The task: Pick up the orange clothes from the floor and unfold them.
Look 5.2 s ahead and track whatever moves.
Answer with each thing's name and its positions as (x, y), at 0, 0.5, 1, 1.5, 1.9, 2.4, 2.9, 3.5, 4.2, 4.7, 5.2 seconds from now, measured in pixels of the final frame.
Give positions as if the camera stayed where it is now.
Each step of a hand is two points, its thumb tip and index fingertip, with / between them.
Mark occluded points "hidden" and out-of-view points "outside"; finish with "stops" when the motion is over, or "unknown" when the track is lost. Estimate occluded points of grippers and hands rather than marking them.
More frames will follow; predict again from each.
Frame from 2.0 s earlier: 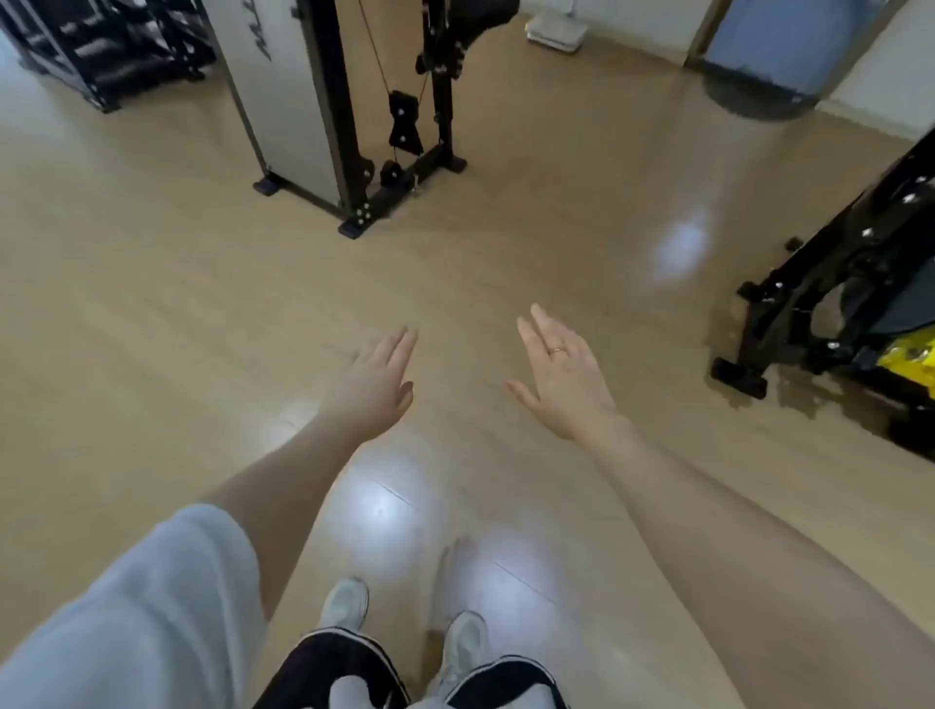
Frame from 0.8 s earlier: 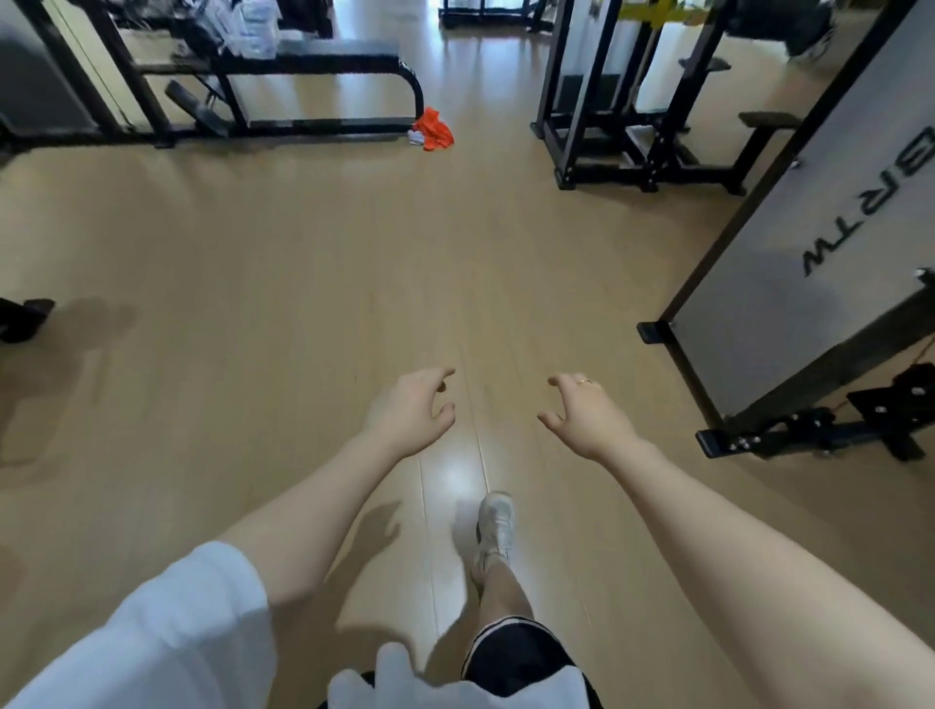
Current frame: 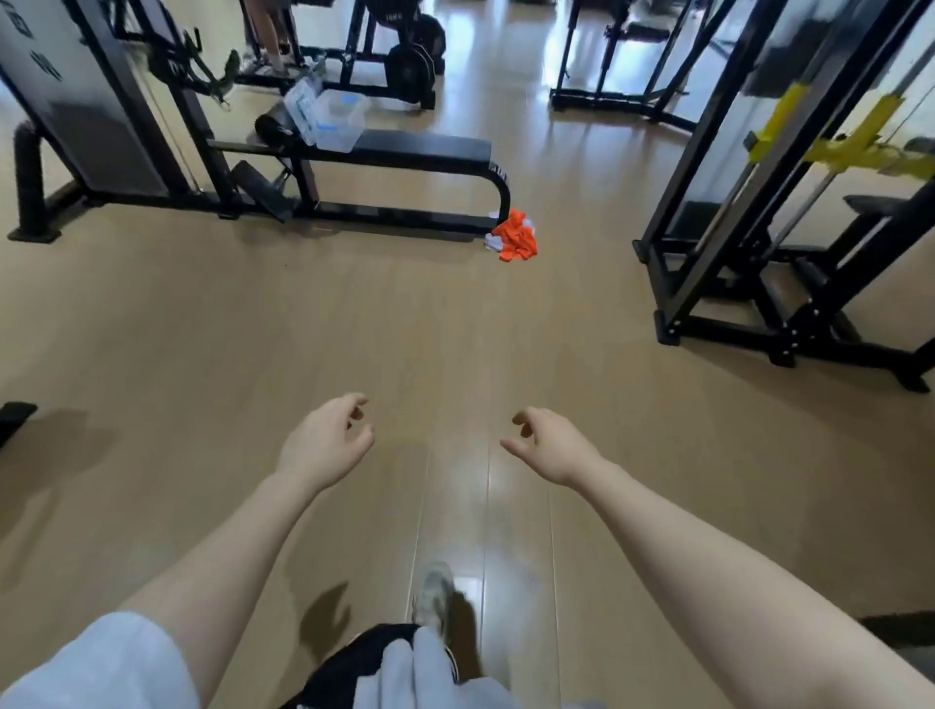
orange tank top: (514, 237) (514, 237) (514, 237) (514, 237) (514, 237) (514, 237) (519, 228) (552, 127) (555, 44) (542, 62) (574, 52)
left hand: (369, 423)/(367, 396) (525, 170)/(525, 157) (513, 109)/(508, 103) (522, 85)/(523, 85) (539, 94)/(539, 96) (525, 168)/(525, 169) (523, 191)/(524, 192) (553, 98)/(551, 104) (572, 6)/(572, 4) (542, 26)/(538, 25) (575, 16)/(579, 13)
right hand: (503, 438)/(517, 422) (577, 200)/(586, 206) (549, 116)/(553, 127) (554, 98)/(556, 106) (567, 114)/(565, 121) (533, 195)/(531, 198) (523, 211)/(522, 212) (562, 85)/(563, 87) (564, 31)/(568, 27) (561, 34)/(559, 32) (586, 18)/(584, 18)

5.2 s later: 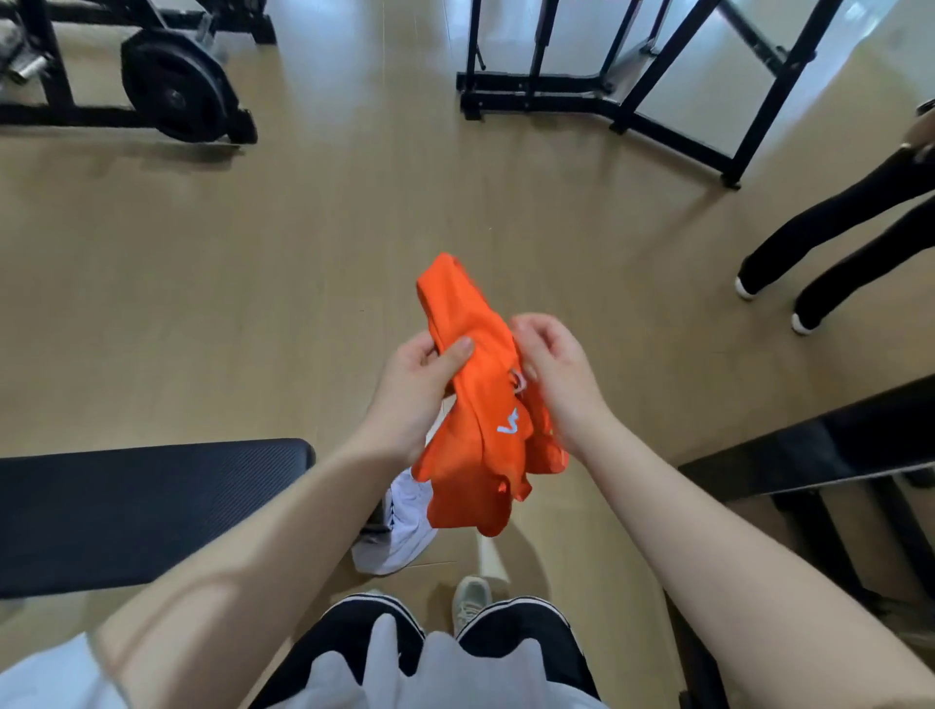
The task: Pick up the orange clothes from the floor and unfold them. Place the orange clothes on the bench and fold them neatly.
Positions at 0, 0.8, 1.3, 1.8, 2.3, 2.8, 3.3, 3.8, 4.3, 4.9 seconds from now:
orange tank top: (482, 402) (521, 430) (510, 457) (514, 444) (556, 432) (546, 436) (467, 425) (464, 437) (289, 503) (129, 502)
left hand: (470, 345)/(483, 342) (510, 405)/(512, 392) (524, 375)/(524, 391) (493, 424)/(494, 473) (570, 437)/(575, 419) (470, 456)/(464, 464) (395, 331)/(408, 330) (418, 316)/(425, 327) (198, 418)/(217, 423) outside
right hand: (514, 327)/(506, 329) (533, 362)/(508, 359) (554, 371)/(546, 372) (591, 348)/(598, 355) (585, 365)/(591, 374) (643, 348)/(643, 334) (599, 421)/(591, 423) (552, 497)/(549, 486) (270, 607)/(267, 598) outside

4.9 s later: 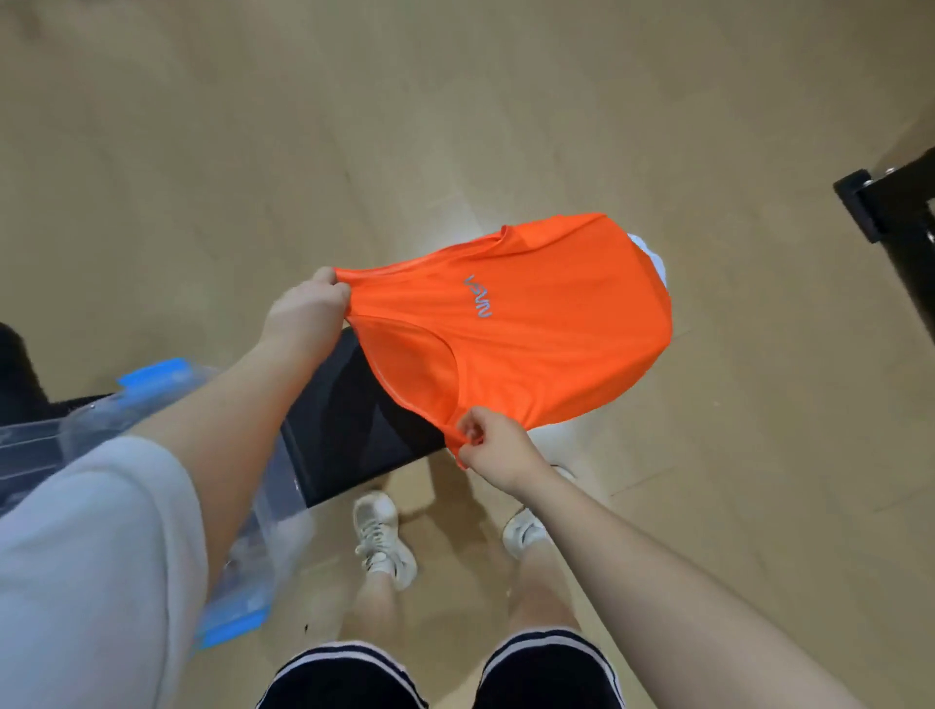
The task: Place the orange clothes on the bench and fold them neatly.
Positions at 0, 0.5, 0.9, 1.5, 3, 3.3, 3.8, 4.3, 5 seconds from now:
orange tank top: (519, 325) (446, 358) (450, 348) (450, 348) (477, 382) (495, 376) (474, 346) (485, 341) (509, 320)
left hand: (329, 302)/(331, 304) (249, 363)/(245, 354) (382, 366)/(381, 341) (394, 416)/(338, 412) (480, 461)/(483, 447) (459, 478)/(461, 482) (505, 369)/(501, 357) (597, 349)/(586, 334) (568, 330)/(554, 337)
right hand: (462, 450)/(457, 438) (332, 483)/(329, 478) (463, 345)/(460, 343) (455, 349)/(436, 319) (606, 391)/(598, 391) (639, 379)/(648, 374) (659, 334)/(654, 330) (652, 326)/(667, 325) (676, 256)/(691, 262)

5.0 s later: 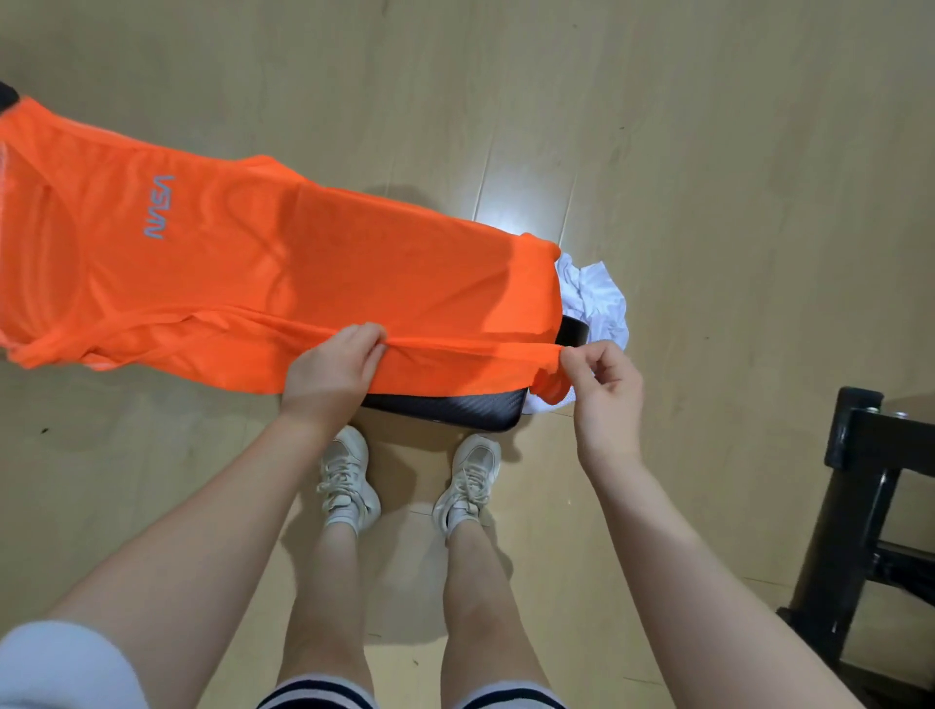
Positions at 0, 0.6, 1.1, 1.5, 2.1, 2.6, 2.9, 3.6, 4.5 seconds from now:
orange tank top: (285, 278) (283, 270) (273, 281) (249, 278) (223, 272) (267, 276) (282, 279) (282, 284) (270, 273)
left hand: (381, 342)/(378, 338) (363, 304)/(365, 281) (128, 367)/(111, 360) (71, 345)/(64, 351) (118, 305)/(128, 293) (410, 394)/(417, 377) (383, 390)/(391, 395) (349, 363)/(351, 334) (73, 332)/(87, 336)
right hand: (562, 351)/(568, 372) (535, 330)/(538, 336) (233, 357)/(238, 356) (215, 321)/(227, 314) (291, 307)/(293, 297) (517, 397)/(533, 383) (530, 383)/(542, 395) (511, 383)/(517, 401) (224, 319)/(228, 289)

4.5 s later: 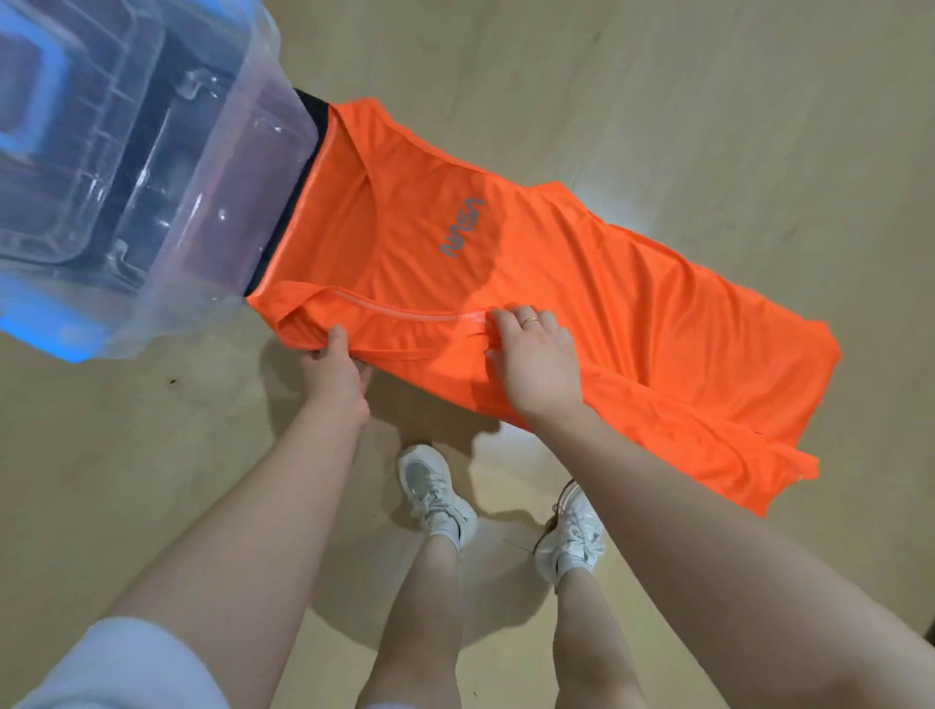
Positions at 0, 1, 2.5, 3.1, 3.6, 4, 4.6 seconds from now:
orange tank top: (548, 307) (534, 297) (550, 317) (579, 323) (586, 326) (587, 329) (625, 331)
left hand: (339, 325)/(343, 329) (539, 173)/(544, 178) (497, 295)/(492, 284) (739, 341)/(722, 319) (723, 423)/(724, 420) (723, 338)/(710, 319) (732, 350)/(718, 328)
right hand: (495, 344)/(497, 313) (608, 217)/(602, 218) (719, 356)/(714, 325) (799, 318)/(795, 316) (808, 452)/(809, 454) (821, 360)/(844, 384) (828, 380)/(834, 405)

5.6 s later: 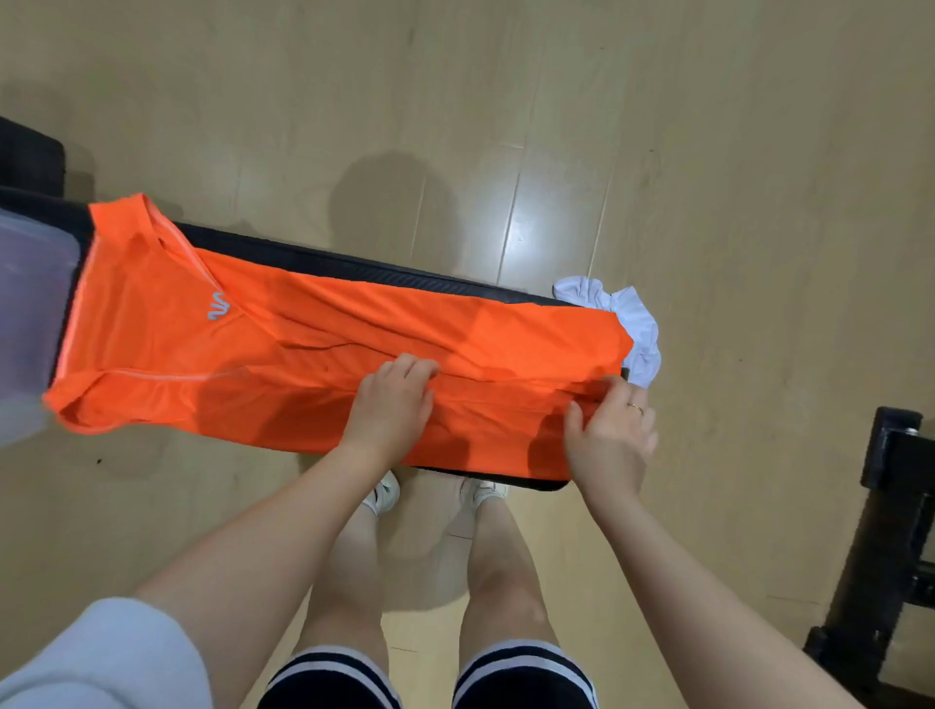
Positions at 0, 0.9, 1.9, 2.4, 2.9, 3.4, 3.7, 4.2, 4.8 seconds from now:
orange tank top: (343, 365) (294, 344) (226, 376) (251, 378) (230, 380) (102, 390) (85, 385) (321, 376) (369, 372)
left hand: (425, 389)/(430, 369) (107, 210)/(126, 197) (94, 368)/(90, 321) (68, 405)/(77, 413) (75, 354)/(65, 364) outside outside (293, 423)/(291, 414) (401, 431)/(374, 434)
right hand: (574, 404)/(600, 387) (248, 301)/(252, 291) (133, 265)/(147, 261) (112, 275)/(120, 261) (102, 299)/(102, 290) (24, 256)/outside outside (348, 301)/(321, 296) (439, 308)/(416, 291)

